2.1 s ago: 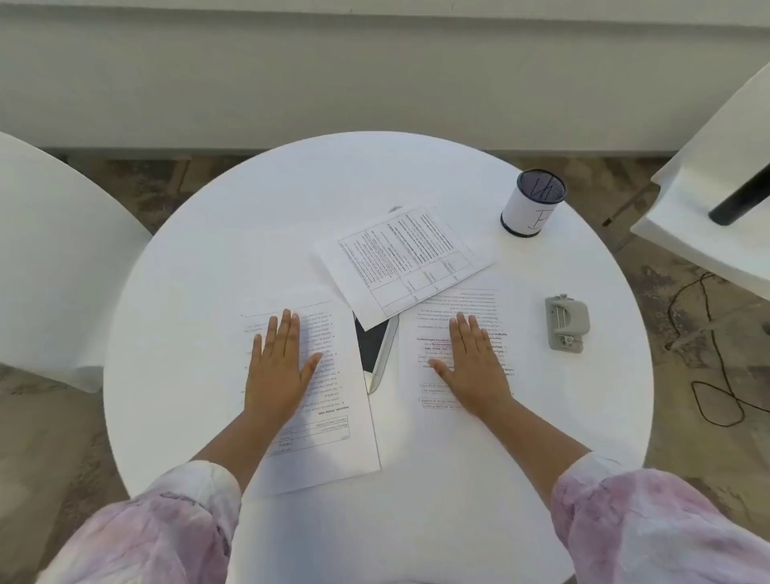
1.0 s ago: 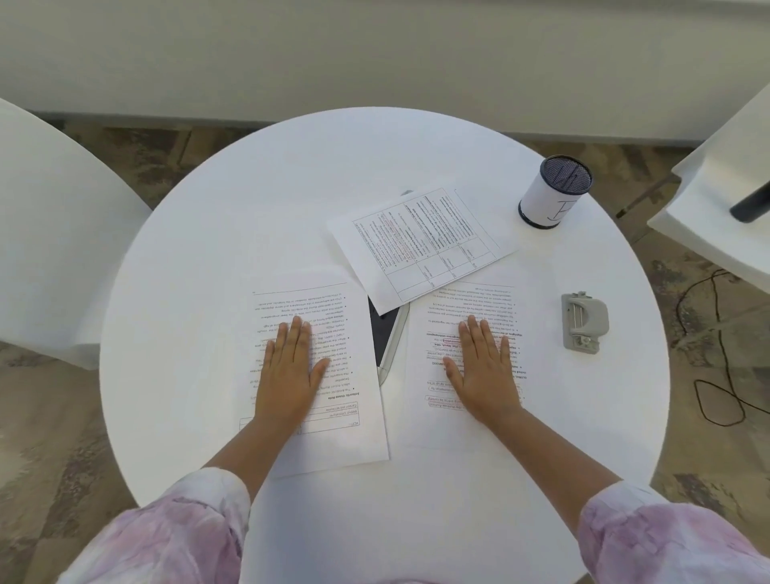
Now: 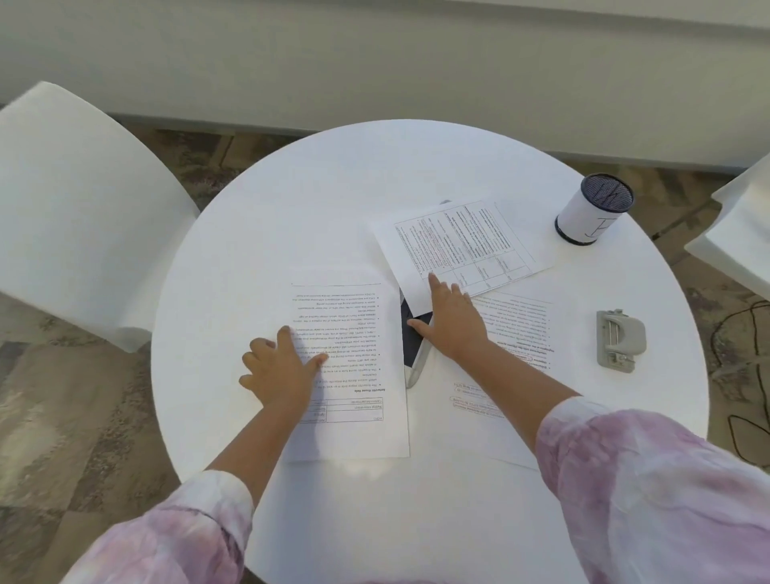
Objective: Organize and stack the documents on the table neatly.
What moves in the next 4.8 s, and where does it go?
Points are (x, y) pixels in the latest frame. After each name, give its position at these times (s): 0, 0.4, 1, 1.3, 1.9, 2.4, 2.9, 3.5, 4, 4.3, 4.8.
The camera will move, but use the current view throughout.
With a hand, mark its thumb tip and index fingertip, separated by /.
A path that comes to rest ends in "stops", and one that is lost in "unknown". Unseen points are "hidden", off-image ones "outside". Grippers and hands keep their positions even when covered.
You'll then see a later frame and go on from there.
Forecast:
printed sheet with small table: (343, 359) (344, 356) (352, 354) (357, 339) (373, 370) (381, 436) (392, 433) (353, 214) hidden hidden hidden
printed sheet with large table: (457, 249) (455, 256) (456, 254) (461, 254) (393, 284) (374, 338) (386, 333) (452, 245) (429, 256) (389, 249) (384, 299)
left hand: (323, 352)/(285, 333) (326, 352)/(275, 330) (291, 336)/(286, 330) (298, 326)/(301, 319) (294, 314)/(300, 317) (315, 343)/(316, 334) (323, 338)/(323, 330) (367, 281)/(368, 273) (376, 262)/(375, 245) (342, 266)/(341, 253) (340, 303)/(337, 293)
right hand: (408, 320)/(433, 272) (405, 321)/(424, 294) (397, 332)/(435, 273) (407, 323)/(435, 275) (459, 362)/(421, 336) (427, 437)/(423, 382) (533, 385)/(584, 368) (493, 284)/(493, 266) (497, 281)/(509, 260) (530, 375)/(584, 372) (526, 369)/(578, 376)

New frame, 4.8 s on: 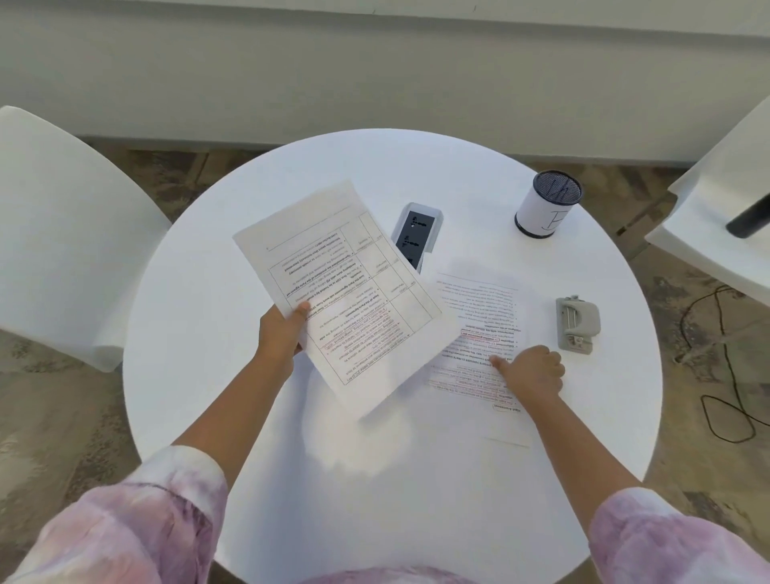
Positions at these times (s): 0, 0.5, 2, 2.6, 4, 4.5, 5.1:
printed sheet with large table: (349, 296) (355, 333) hidden hidden hidden hidden hidden
printed sheet with red text: (475, 347) (487, 315) (382, 304) (390, 248) (357, 225) (381, 251) (387, 276)
left hand: (308, 303)/(305, 294) (314, 325)/(314, 316) (331, 303)/(333, 289) (336, 241)/(333, 225) (314, 256)/(312, 238) (302, 280)/(293, 256) (299, 283)/(300, 268)
right hand: (491, 357)/(541, 359) (533, 319)/(540, 312) (437, 313)/(441, 297) (453, 272)/(449, 251) (422, 311)/(426, 298) (468, 299)/(464, 295) (475, 299)/(471, 288)

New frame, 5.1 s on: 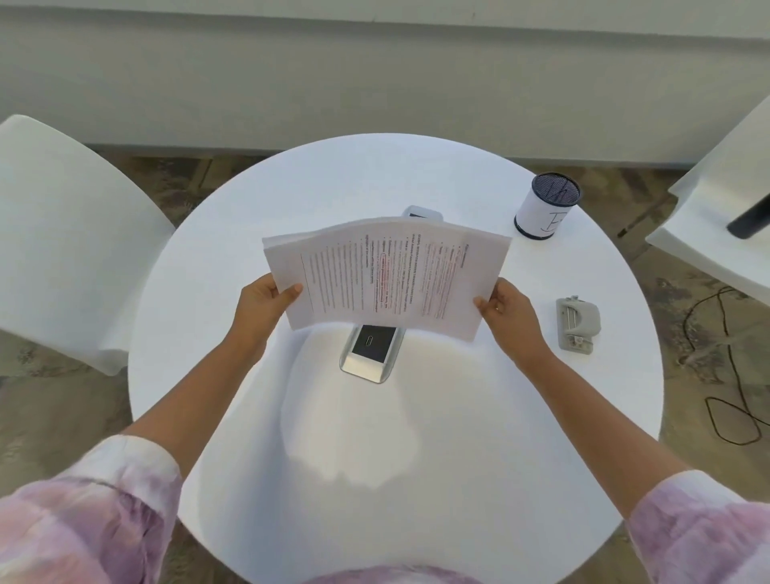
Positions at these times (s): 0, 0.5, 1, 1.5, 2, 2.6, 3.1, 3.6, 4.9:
printed sheet with red text: (387, 277) (381, 273) (387, 243) (404, 244) (398, 252) (395, 243) (374, 236) (391, 248) (399, 269)
left hand: (301, 285)/(302, 270) (295, 276)/(299, 268) (328, 292)/(326, 274) (324, 285)/(327, 266) (327, 256)/(338, 252) (333, 244)/(344, 237) (313, 260)/(320, 247) (292, 272)/(288, 255) (319, 269)/(326, 266)
right hand: (475, 300)/(470, 288) (471, 300)/(478, 273) (431, 296)/(428, 287) (452, 293)/(447, 270) (456, 279)/(452, 257) (453, 268)/(451, 248) (436, 296)/(441, 290) (478, 295)/(473, 274) (480, 275)/(493, 247)

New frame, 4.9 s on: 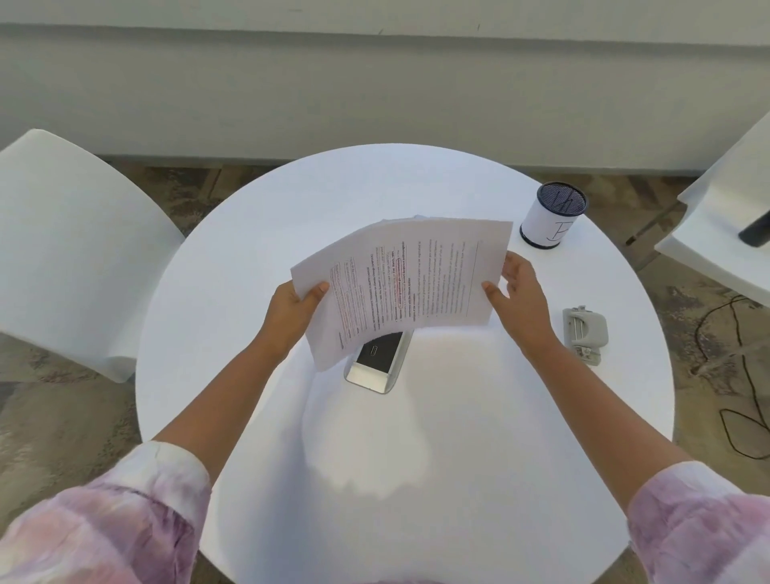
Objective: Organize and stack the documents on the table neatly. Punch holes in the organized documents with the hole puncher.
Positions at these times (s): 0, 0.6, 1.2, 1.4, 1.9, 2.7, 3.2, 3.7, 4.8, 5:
printed sheet with red text: (403, 279) (416, 298) (414, 329) (415, 333) (417, 334) (430, 335) (433, 336) (449, 341) stops
gray hole puncher: (585, 334) (585, 334) (585, 334) (585, 334) (581, 327) (513, 345) stops
left hand: (324, 279)/(331, 276) (358, 334)/(356, 322) (350, 338)/(360, 343) (354, 340)/(362, 345) (356, 345)/(365, 345) (369, 349)/(374, 346) (372, 349)/(378, 346) (388, 352)/(386, 327) stops
right hand: (484, 285)/(498, 257) (454, 330)/(453, 314) (467, 346)/(456, 333) (468, 339)/(463, 331) (577, 319)/(599, 314) (514, 335)/(524, 326) (509, 335)/(520, 328) (503, 334)/(518, 327) (504, 304)/(505, 297) (503, 304)/(505, 296)

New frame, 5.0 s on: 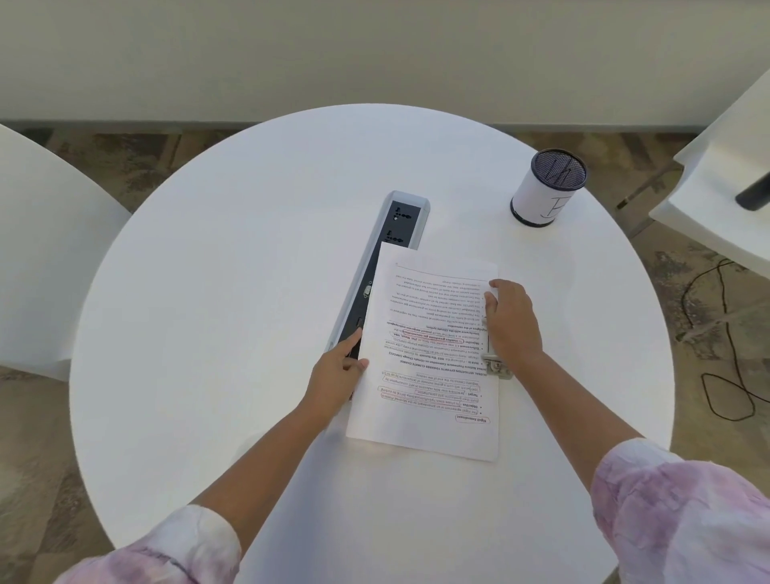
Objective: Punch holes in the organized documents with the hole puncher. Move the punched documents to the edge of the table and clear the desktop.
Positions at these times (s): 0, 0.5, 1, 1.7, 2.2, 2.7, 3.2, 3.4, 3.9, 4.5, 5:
printed sheet with red text: (430, 347) (430, 344) (429, 340) (429, 333) (426, 335) (423, 338) (386, 332) (385, 338) (385, 336) (375, 269) (334, 232)
gray hole puncher: (503, 348) (502, 346) (503, 347) (503, 344) (500, 338) (514, 334) (579, 327) stops
left hand: (364, 359)/(360, 325) (367, 327)/(366, 330) (376, 324)/(372, 337) (374, 328)/(374, 339) (371, 329)/(372, 336) (365, 329)/(366, 335) (322, 325)/(322, 328) (323, 329)/(324, 333) (323, 330)/(324, 334) (301, 287)/(307, 294) (264, 287)/(276, 278)
right hand: (491, 295)/(493, 285) (482, 294)/(499, 280) (481, 294)/(500, 278) (485, 294)/(497, 278) (506, 270)/(526, 267) (518, 322)/(519, 322) (595, 313)/(589, 313) (596, 312)/(589, 315) (587, 303)/(603, 293) (459, 310)/(448, 294) (419, 288)/(410, 281)

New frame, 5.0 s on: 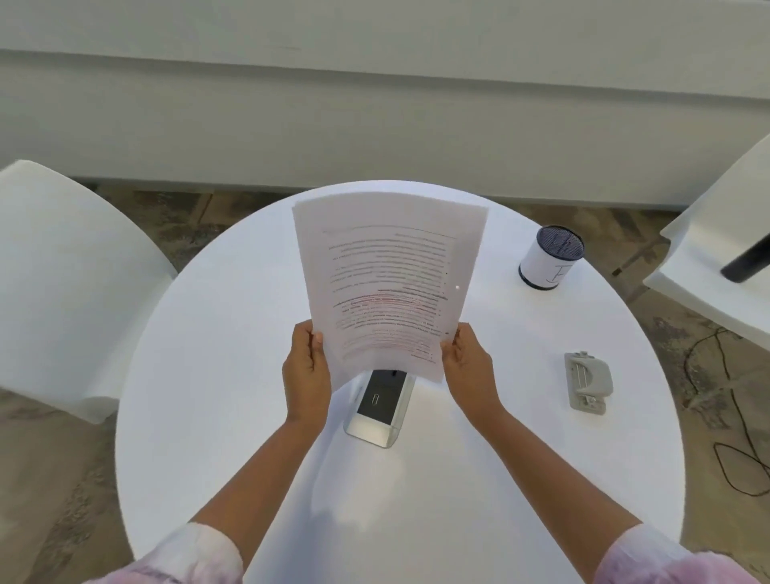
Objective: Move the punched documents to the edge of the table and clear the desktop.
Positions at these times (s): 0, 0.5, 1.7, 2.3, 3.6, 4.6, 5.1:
printed sheet with red text: (387, 289) (376, 287) (306, 267) (299, 260) stops
left hand: (316, 333)/(327, 325) (308, 354)/(307, 334) (240, 294)/(251, 287) (242, 283)/(236, 277) (390, 275)/(355, 219) (452, 393)/(423, 349) (426, 410)/(409, 381)
right hand: (447, 340)/(438, 333) (432, 362)/(424, 363) (343, 295)/(344, 292) (345, 287)/(350, 285) (471, 283)/(506, 236) (552, 371)/(537, 358) (519, 376)/(516, 370)

